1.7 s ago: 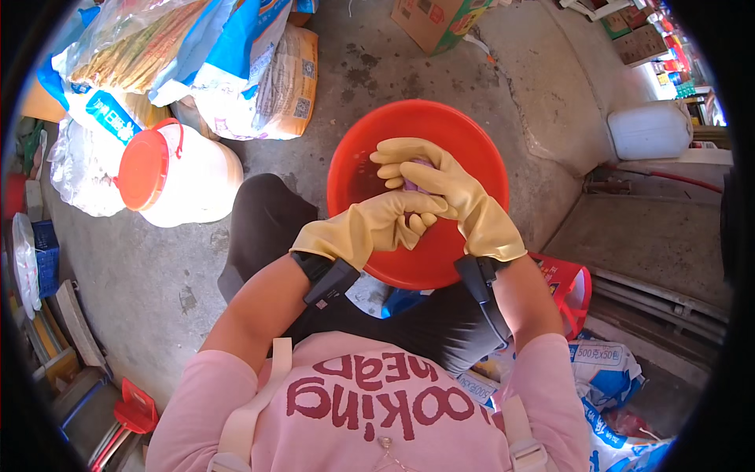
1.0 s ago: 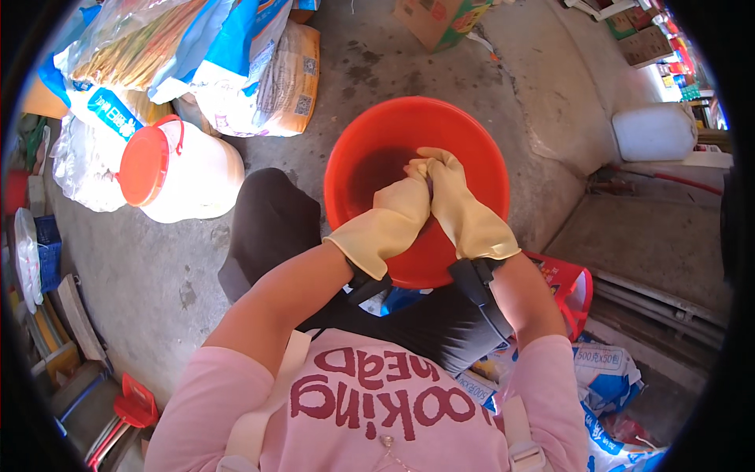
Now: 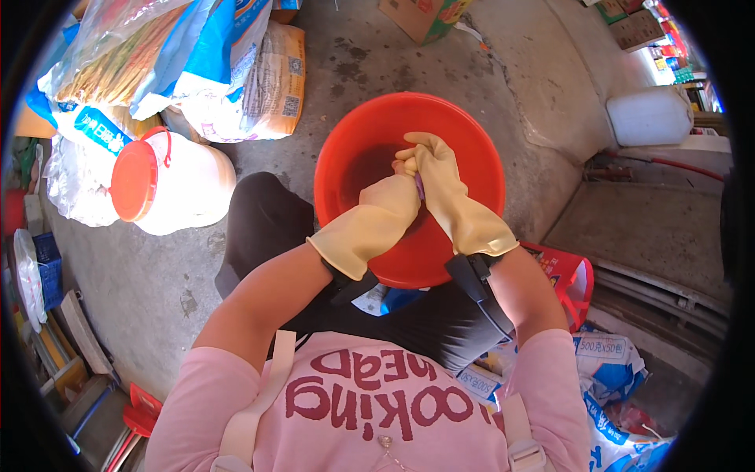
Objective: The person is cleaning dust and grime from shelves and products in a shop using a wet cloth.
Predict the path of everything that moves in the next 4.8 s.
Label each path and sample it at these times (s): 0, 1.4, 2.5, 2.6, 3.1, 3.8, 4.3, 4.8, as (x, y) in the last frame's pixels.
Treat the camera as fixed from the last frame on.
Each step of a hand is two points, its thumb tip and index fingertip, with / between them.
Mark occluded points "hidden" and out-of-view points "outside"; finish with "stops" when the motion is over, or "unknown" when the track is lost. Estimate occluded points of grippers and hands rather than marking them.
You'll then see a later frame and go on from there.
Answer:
purple cleaning cloth: (419, 186) (396, 229) (606, 178) (692, 146) hidden hidden hidden hidden
left hand: (410, 193)/(401, 189) (376, 234)/(373, 228) (644, 116)/(553, 149) unknown
right hand: (420, 150)/(408, 139) (422, 177)/(416, 165) (626, 213)/(598, 149) (708, 172)/(666, 128) unknown

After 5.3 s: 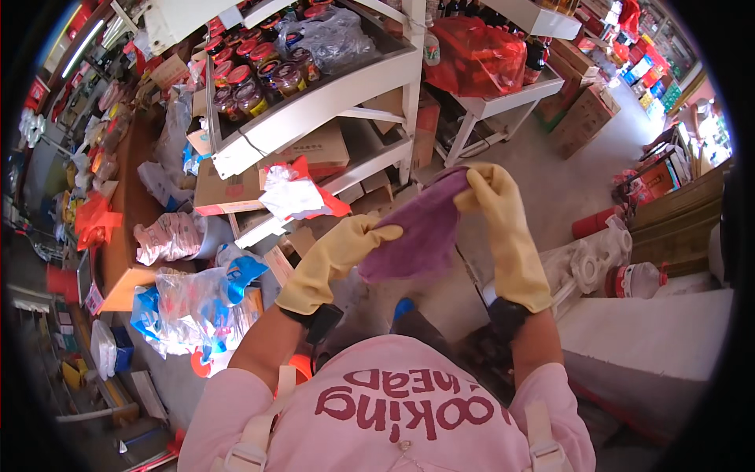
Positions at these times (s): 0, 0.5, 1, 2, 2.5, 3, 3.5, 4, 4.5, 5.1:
purple cleaning cloth: (420, 231) (415, 212) (384, 54) (461, 92) (471, 25) (364, 32) (345, 14) (379, 37) outside outside
left hand: (400, 234)/(403, 237) (389, 188)/(397, 199) (314, 148)/(319, 152) (403, 65)/(394, 57) (404, 77)/(387, 77) (406, 86)/(383, 87) (404, 98)/(382, 94) (393, 104)/(373, 100) (408, 81)/(384, 75) outside
right hand: (461, 180)/(459, 177) (413, 211)/(403, 191) (382, 77)/(378, 71) (464, 85)/(454, 89) (472, 18)/(461, 17) (375, 34)/(363, 34) (350, 14)/(341, 15) (380, 28)/(364, 33) outside outside

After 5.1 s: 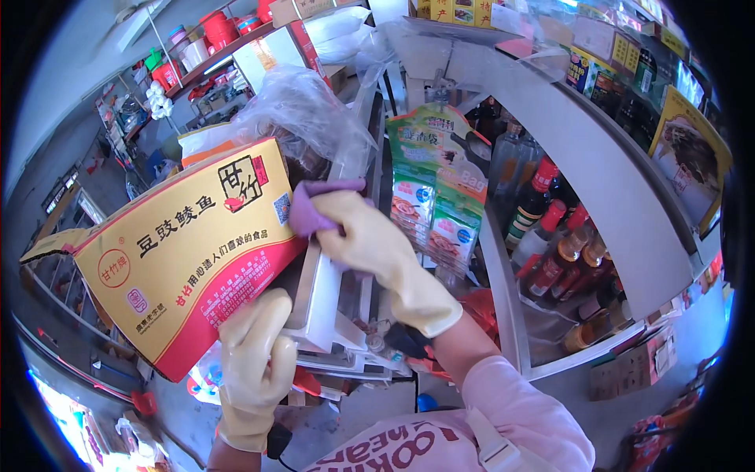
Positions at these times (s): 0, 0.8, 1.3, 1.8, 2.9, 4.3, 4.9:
purple cleaning cloth: (316, 204) (362, 209) (471, 197) (445, 218) (363, 117) hidden (317, 230)
left hand: (283, 330)/(281, 305) (313, 308)/(315, 280) (320, 300)/(320, 273) (330, 303)/(322, 270) (324, 341)/(317, 296) (326, 333)/(330, 290) (338, 306)/(326, 303)
right hand: (325, 232)/(312, 215) (362, 207)/(359, 195) (470, 188)/(468, 173) (449, 200)/(445, 185) (351, 129)/(352, 124) (348, 123)/(338, 119) (330, 262)/(325, 234)

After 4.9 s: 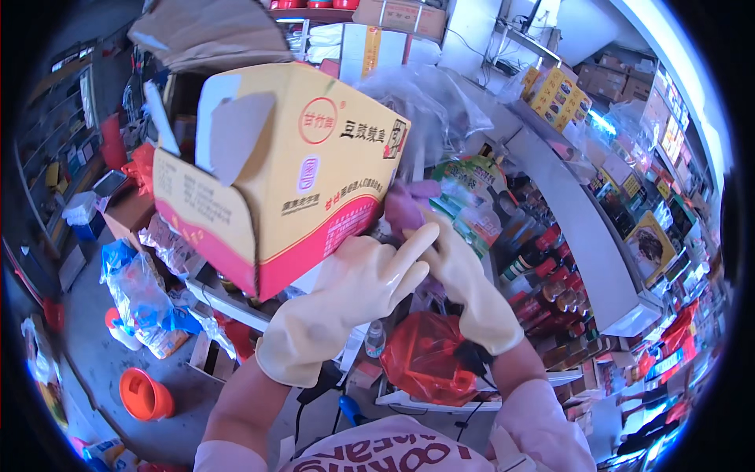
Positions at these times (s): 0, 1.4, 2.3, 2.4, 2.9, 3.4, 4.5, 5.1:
purple cleaning cloth: (407, 208) (429, 345) (505, 353) (495, 355) (488, 353) (487, 354) (488, 313) (486, 299)
green card of filter bag packets: (467, 203) (467, 203) (467, 203) (467, 203) (467, 203) (457, 204) (440, 200) (458, 212)
left hand: (406, 274)/(398, 269) (406, 260)/(406, 251) (383, 243)/(389, 234) (383, 240)/(386, 230) (495, 279)/(490, 263) (485, 246)/(468, 243) (442, 240)/(428, 244) (457, 238)/(443, 245)
right hand: (412, 236)/(407, 214) (448, 327)/(435, 318) (507, 372)/(508, 359) (496, 379)/(497, 366) (489, 377)/(492, 369) (488, 378)/(490, 369) (482, 335)/(488, 326) (471, 315)/(474, 307)

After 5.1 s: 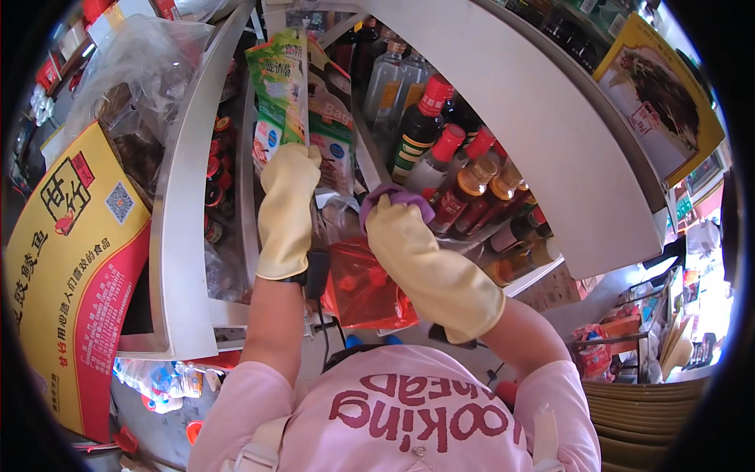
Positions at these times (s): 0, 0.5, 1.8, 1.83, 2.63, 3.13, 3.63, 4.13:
purple cleaning cloth: (394, 202) (380, 173) (357, 110) (366, 105) (331, 89) (292, 70) (335, 86) hidden
green card of filter bag packets: (297, 116) (290, 106) (271, 91) (278, 87) (269, 91) (264, 91) (298, 75) (270, 98)
left hand: (312, 147)/(304, 163) (360, 128)/(326, 124) (301, 136)/(286, 117) (301, 137)/(287, 119) (292, 141)/(276, 133) (284, 144)/(273, 140) (318, 131)/(305, 122) (305, 143)/(293, 136)
right hand: (384, 231)/(383, 217) (374, 202)/(372, 189) (349, 142)/(352, 125) (348, 134)/(352, 119) (327, 86)/(329, 84) (302, 85)/(301, 80) (336, 104)/(333, 97) (312, 109)/(306, 106)

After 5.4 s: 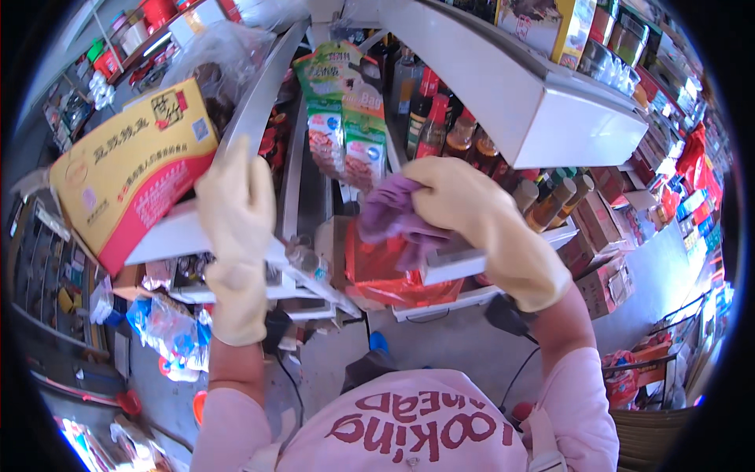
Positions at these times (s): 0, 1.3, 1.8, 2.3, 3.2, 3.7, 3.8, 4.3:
purple cleaning cloth: (395, 215) (398, 191) (424, 246) (436, 247) (439, 249) (441, 246) stops
left hand: (256, 157)/(248, 140) (215, 159)/(215, 175) (215, 163)/(215, 176) (213, 164)/(212, 175) (211, 164)/(209, 179) (219, 165)/(219, 178) (218, 165)/(219, 178) (224, 173)/(223, 184)
right hand: (425, 195)/(407, 188) (400, 180)/(395, 175) (436, 236)/(421, 228) (453, 249)/(446, 242) (450, 260)/(448, 253) (454, 258)/(446, 249) (455, 258)/(447, 249) (456, 250)/(447, 237)

